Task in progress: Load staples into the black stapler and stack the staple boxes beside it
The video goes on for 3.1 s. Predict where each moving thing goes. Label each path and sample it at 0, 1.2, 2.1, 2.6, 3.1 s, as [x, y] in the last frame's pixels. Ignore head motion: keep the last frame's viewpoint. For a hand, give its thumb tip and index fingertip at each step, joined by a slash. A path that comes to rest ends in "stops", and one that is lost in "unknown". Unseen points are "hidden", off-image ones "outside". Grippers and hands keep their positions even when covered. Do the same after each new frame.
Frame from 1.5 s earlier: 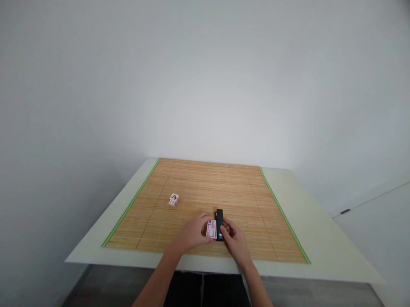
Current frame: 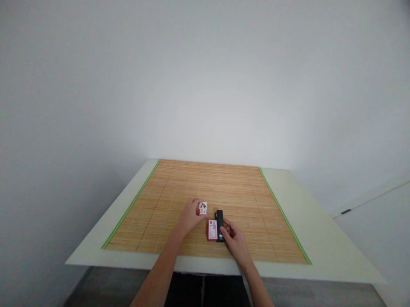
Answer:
black stapler: [220, 225] [220, 225] [224, 224] [263, 220] [264, 220]
red and white staple box: [212, 230] [213, 229] [217, 228] [257, 224] [259, 225]
small white staple box with picture: [202, 208] [212, 214] [216, 214] [252, 211] [254, 211]
left hand: [208, 217]/[206, 204] [212, 227]/[209, 211] [219, 230]/[212, 215] [261, 230]/[255, 210] [260, 230]/[258, 210]
right hand: [223, 227]/[222, 221] [218, 242]/[222, 224] [223, 243]/[225, 223] [262, 236]/[263, 221] [263, 236]/[264, 221]

